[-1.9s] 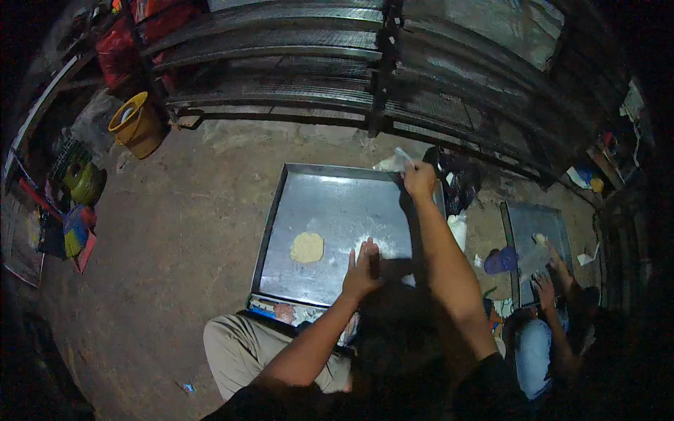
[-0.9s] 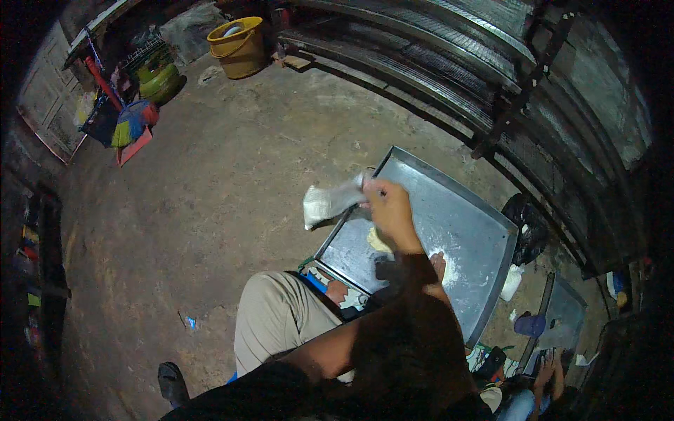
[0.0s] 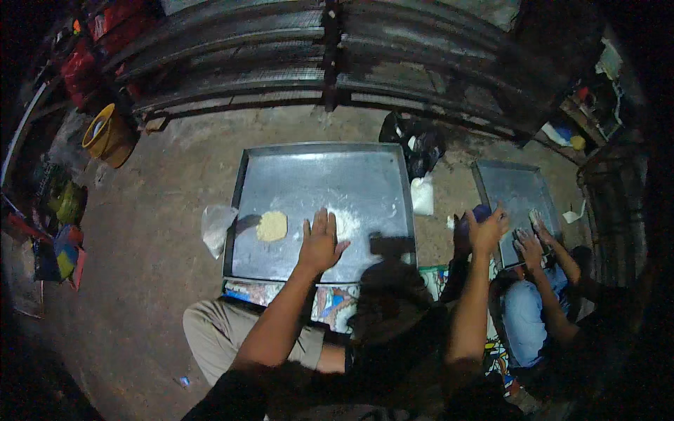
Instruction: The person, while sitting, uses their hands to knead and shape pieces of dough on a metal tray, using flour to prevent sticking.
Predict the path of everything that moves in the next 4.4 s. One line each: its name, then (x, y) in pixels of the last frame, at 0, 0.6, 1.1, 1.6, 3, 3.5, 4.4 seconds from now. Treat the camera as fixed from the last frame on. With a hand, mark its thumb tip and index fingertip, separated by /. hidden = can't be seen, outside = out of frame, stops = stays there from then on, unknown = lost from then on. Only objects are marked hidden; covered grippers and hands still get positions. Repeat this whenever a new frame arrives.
purple plastic cup: (477, 217) (475, 212) (432, 192) (366, 210) (357, 218) (356, 221) (352, 220)
left hand: (347, 243)/(330, 215) (352, 256)/(340, 225) (338, 256)/(319, 227) (349, 257)/(332, 229) (301, 204)/(299, 213) (316, 212)/(310, 220) (294, 227)/(297, 220)
right hand: (471, 216)/(502, 202) (463, 208)/(487, 210) (418, 197)/(442, 174) (357, 224)/(372, 195) (358, 233)/(368, 200) (358, 233)/(366, 200) (357, 233)/(362, 201)

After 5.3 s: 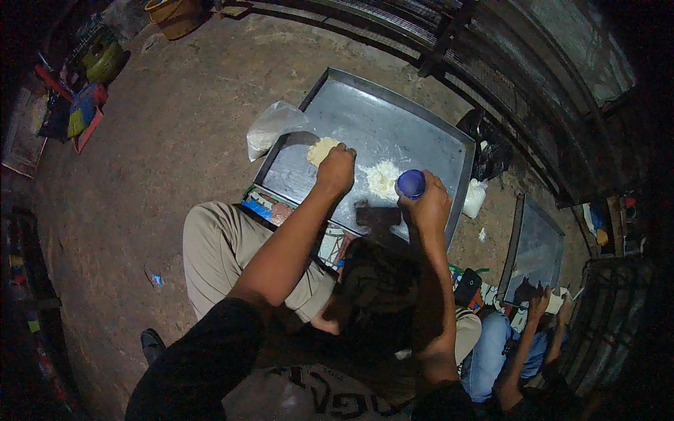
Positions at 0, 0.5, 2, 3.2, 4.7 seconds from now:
purple plastic cup: (410, 185) (410, 186) (485, 234) stops
flat round piece of dough: (321, 152) (316, 151) (317, 147) (437, 221) (437, 221)
left hand: (345, 164)/(349, 159) (342, 162)/(342, 157) (317, 154)/(299, 141) (333, 169)/(329, 164) (340, 179)/(336, 172)
right hand: (407, 200)/(425, 173) (407, 199)/(425, 173) (476, 231)/(507, 242) (412, 203)/(414, 195) (401, 181)/(399, 175)

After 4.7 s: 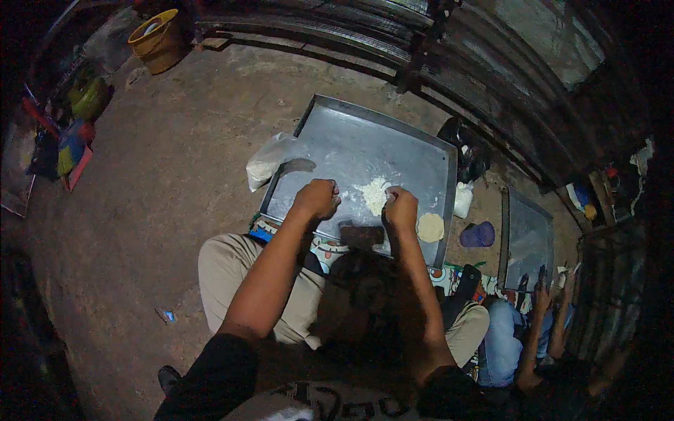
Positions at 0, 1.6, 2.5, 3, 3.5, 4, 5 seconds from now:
crumbly white flour dough: (375, 195) (369, 201) (367, 201) (363, 204) (370, 206) (372, 203) (374, 208)
left hand: (338, 200)/(333, 194) (341, 207)/(336, 199) (340, 208)/(336, 199) (340, 207)/(338, 201) (343, 207)/(340, 200) (354, 220)/(348, 198) (372, 225)/(372, 216)
right hand: (393, 194)/(390, 189) (383, 212)/(382, 209) (386, 196)/(384, 193) (370, 197)/(368, 189) (387, 207)/(386, 200) (397, 205)/(394, 200) (398, 208)/(398, 207)

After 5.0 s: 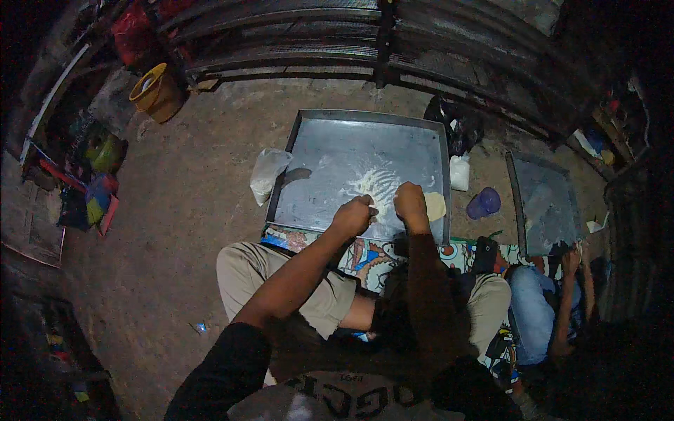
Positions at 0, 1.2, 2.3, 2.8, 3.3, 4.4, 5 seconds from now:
crumbly white flour dough: (376, 201) (363, 207) (364, 202) (367, 202) (358, 198) (357, 194) (355, 184)
left hand: (373, 217)/(373, 208) (353, 210)/(353, 200) (352, 211)/(351, 193) (356, 205)/(357, 197) (342, 198)/(344, 182) (341, 189)/(342, 180) (344, 189)/(339, 185)
right hand: (398, 196)/(399, 196) (369, 206)/(372, 201) (370, 220)/(381, 200) (374, 201)/(385, 185) (366, 215)/(378, 198) (370, 206)/(370, 203) (372, 170)/(369, 164)

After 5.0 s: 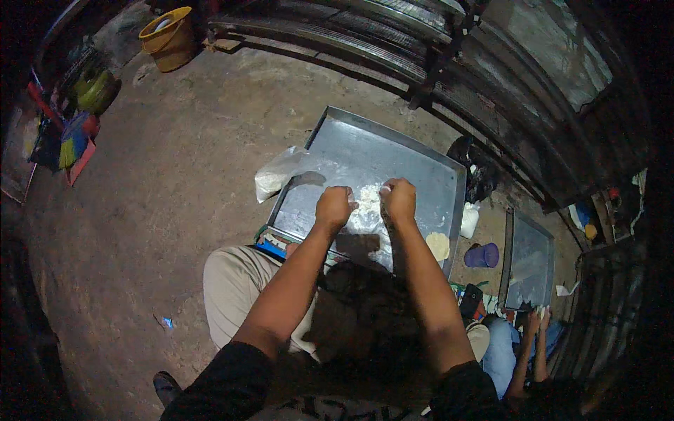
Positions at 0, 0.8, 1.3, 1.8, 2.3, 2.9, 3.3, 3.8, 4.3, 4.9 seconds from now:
crumbly white flour dough: (368, 203) (371, 207) (365, 202) (370, 202) (370, 194) (366, 193) (363, 199) (361, 203) (364, 196) (383, 211)
left hand: (356, 206)/(351, 200) (355, 220)/(354, 218) (346, 199)/(346, 197) (357, 212)/(354, 209) (363, 215)/(362, 209) (348, 198)/(350, 186) (348, 197)/(351, 187) (351, 197)/(352, 186) (356, 199)/(359, 190) (368, 224)/(372, 202)
right hand: (388, 193)/(385, 186) (387, 225)/(386, 220) (359, 239)/(371, 222) (373, 236)/(370, 226) (381, 180)/(382, 176) (370, 212)/(367, 203) (368, 179)/(370, 172) (367, 200)/(367, 191) (366, 197)/(377, 187) (384, 231)/(389, 222)

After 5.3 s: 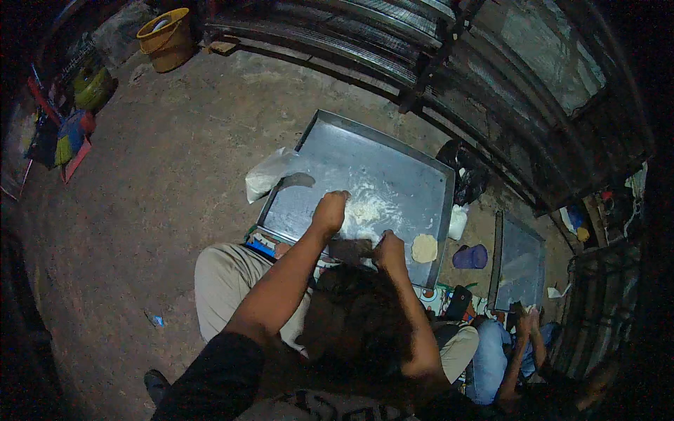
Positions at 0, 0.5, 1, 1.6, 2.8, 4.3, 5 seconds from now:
crumbly white flour dough: (364, 213) (362, 203) (356, 189) (349, 187) (355, 217) (348, 226) (363, 219)
left hand: (343, 206)/(343, 198) (350, 215)/(342, 211) (336, 228)/(332, 211) (332, 230)/(328, 217) (338, 200)/(348, 187) (341, 221)/(340, 221) (370, 226)/(361, 213)
right hand: (369, 247)/(380, 242) (371, 217)/(383, 208) (362, 195)/(372, 185) (351, 184)/(354, 172) (368, 212)/(366, 208) (354, 225)/(356, 218) (368, 212)/(366, 215)

